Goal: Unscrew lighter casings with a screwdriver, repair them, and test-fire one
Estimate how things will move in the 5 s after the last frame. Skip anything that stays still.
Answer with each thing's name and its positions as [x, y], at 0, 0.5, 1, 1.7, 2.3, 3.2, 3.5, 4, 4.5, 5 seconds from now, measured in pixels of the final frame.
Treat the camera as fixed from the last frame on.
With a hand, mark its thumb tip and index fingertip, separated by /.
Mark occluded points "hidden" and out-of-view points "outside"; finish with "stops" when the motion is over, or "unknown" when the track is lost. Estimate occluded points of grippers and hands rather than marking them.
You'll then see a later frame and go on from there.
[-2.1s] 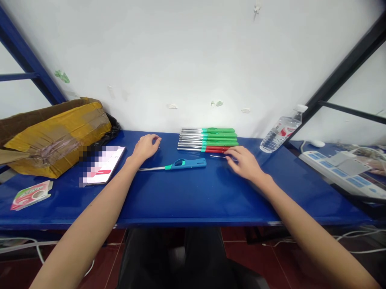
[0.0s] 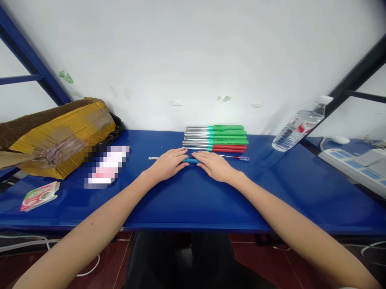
blue lighter body: [193, 161] [192, 163] [194, 162] [190, 163] [201, 160] [203, 161] [203, 161] [203, 161] [201, 160] [196, 162]
left hand: [188, 165]/[190, 157] [185, 165]/[188, 159] [182, 165]/[184, 160] [186, 165]/[190, 163] [187, 166]/[189, 165] [187, 166]/[190, 166] [187, 165]/[189, 167] [187, 164]/[188, 166] [187, 165]/[189, 164] [185, 165]/[187, 162]
right hand: [198, 164]/[191, 156] [198, 166]/[190, 157] [201, 164]/[193, 156] [194, 165]/[189, 160] [194, 165]/[191, 162] [195, 165]/[192, 164] [195, 165]/[192, 164] [194, 164]/[193, 165] [194, 163]/[191, 161] [202, 163]/[198, 154]

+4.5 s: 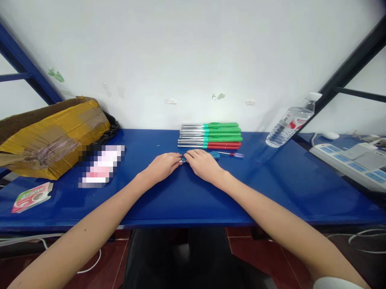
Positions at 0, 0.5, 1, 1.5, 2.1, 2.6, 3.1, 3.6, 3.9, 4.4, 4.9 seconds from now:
blue lighter body: [197, 157] [192, 159] [190, 159] [191, 160] [191, 160] [193, 160] [193, 159] [191, 160] [191, 160] [188, 166] [189, 171]
blue lighter casing cover: hidden hidden [189, 155] [189, 153] [190, 151] [195, 143] [192, 152] [193, 151] [185, 143] [185, 150] [188, 156]
green lighter trigger: hidden hidden hidden hidden [193, 157] [194, 156] [194, 156] [193, 157] [193, 157] [192, 163] [193, 168]
left hand: [182, 163]/[184, 161] [180, 163]/[182, 159] [180, 162]/[182, 162] [179, 162]/[182, 161] [180, 163]/[182, 161] [181, 163]/[182, 155] [188, 161]/[193, 147] [182, 157]/[185, 144] [173, 149]/[174, 137] [176, 155]/[175, 147] [184, 160]/[184, 150]
right hand: [189, 161]/[186, 159] [197, 160]/[194, 152] [197, 158]/[193, 152] [197, 155]/[193, 149] [198, 154]/[193, 148] [202, 143]/[197, 145] [196, 149]/[192, 152] [204, 140]/[196, 143] [202, 148]/[197, 143] [197, 167]/[192, 162] [199, 169]/[195, 165]

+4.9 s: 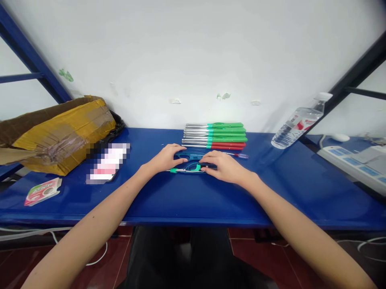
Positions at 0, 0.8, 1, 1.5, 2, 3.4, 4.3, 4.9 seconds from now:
blue lighter body: [193, 170] [194, 169] [194, 170] [195, 160] [193, 151] [201, 156] [189, 160] [191, 164]
blue lighter casing cover: [192, 156] [189, 157] [189, 157] [189, 157] [189, 157] [197, 161] [154, 135] [151, 138]
green lighter trigger: [197, 168] [197, 166] [197, 166] [198, 158] [195, 149] hidden [189, 159] [194, 161]
left hand: [188, 160]/[188, 150] [182, 171]/[181, 171] [182, 171]/[182, 170] [184, 160]/[184, 160] [181, 154]/[183, 153] [195, 171]/[198, 154] [151, 141]/[144, 137] [163, 141]/[159, 136]
right hand: [203, 169]/[198, 165] [199, 170]/[197, 167] [199, 169]/[197, 166] [202, 161]/[200, 159] [200, 149]/[198, 149] [204, 166]/[207, 167] [196, 165]/[188, 157] [199, 165]/[190, 156]

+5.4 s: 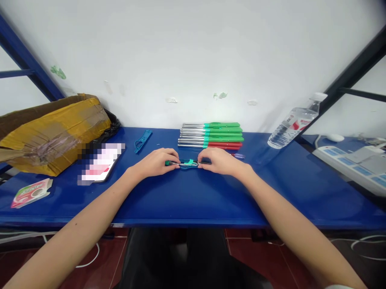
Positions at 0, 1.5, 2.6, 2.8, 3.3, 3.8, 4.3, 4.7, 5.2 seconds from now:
green lighter trigger: [190, 162] [187, 157] [187, 155] [187, 155] [188, 158] [188, 157] [189, 158] [188, 155] [185, 152]
left hand: [179, 166]/[181, 166] [180, 159]/[181, 155] [181, 160]/[181, 162] [181, 160]/[181, 162] [180, 160]/[181, 162] [181, 161]/[183, 163] [188, 161]/[188, 158] [188, 160]/[186, 158] [186, 156]/[186, 154]
right hand: [199, 166]/[199, 165] [196, 157]/[191, 155] [191, 156]/[190, 154] [190, 156]/[189, 154] [191, 154]/[188, 154] [192, 154]/[190, 154] [191, 155]/[190, 149] [191, 158]/[195, 156] [196, 157]/[193, 157]

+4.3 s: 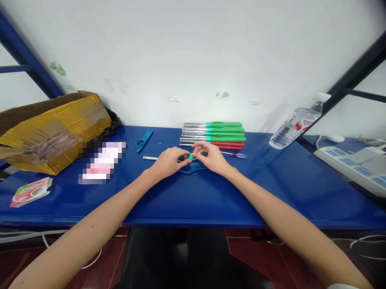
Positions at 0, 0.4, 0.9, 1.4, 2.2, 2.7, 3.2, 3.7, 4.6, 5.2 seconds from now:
green lighter trigger: [191, 157] [190, 154] [187, 151] [190, 152] [185, 149] [184, 150] [187, 152] [187, 156] [194, 161] [201, 157]
left hand: [190, 161]/[190, 157] [190, 159]/[188, 157] [189, 155]/[188, 153] [190, 156]/[192, 152] [185, 152]/[185, 153] [183, 153]/[182, 155] [185, 156]/[186, 156] [186, 159]/[187, 158] [192, 164]/[190, 164] [176, 156]/[180, 153]
right hand: [193, 154]/[192, 148] [193, 157]/[197, 155] [198, 157]/[195, 157] [197, 155]/[192, 152] [197, 155]/[194, 153] [203, 157]/[199, 155] [201, 155]/[198, 152] [198, 155]/[195, 152] [196, 167]/[192, 155] [204, 160]/[202, 157]

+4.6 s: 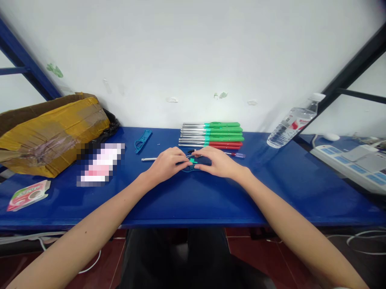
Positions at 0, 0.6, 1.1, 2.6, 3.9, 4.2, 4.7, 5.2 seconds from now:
green lighter trigger: [193, 161] [200, 157] [209, 160] hidden hidden hidden hidden hidden
left hand: [191, 164]/[189, 165] [175, 157]/[179, 153] [174, 158]/[178, 156] [181, 155]/[182, 158] [182, 157]/[182, 159] [174, 154]/[177, 151] [169, 155]/[173, 155] [190, 174]/[190, 165]
right hand: [195, 167]/[191, 156] [203, 160]/[201, 157] [212, 160]/[208, 156] [196, 160]/[194, 155] [197, 159]/[195, 159] [203, 158]/[193, 159] [202, 157]/[192, 154] [207, 155]/[199, 154]

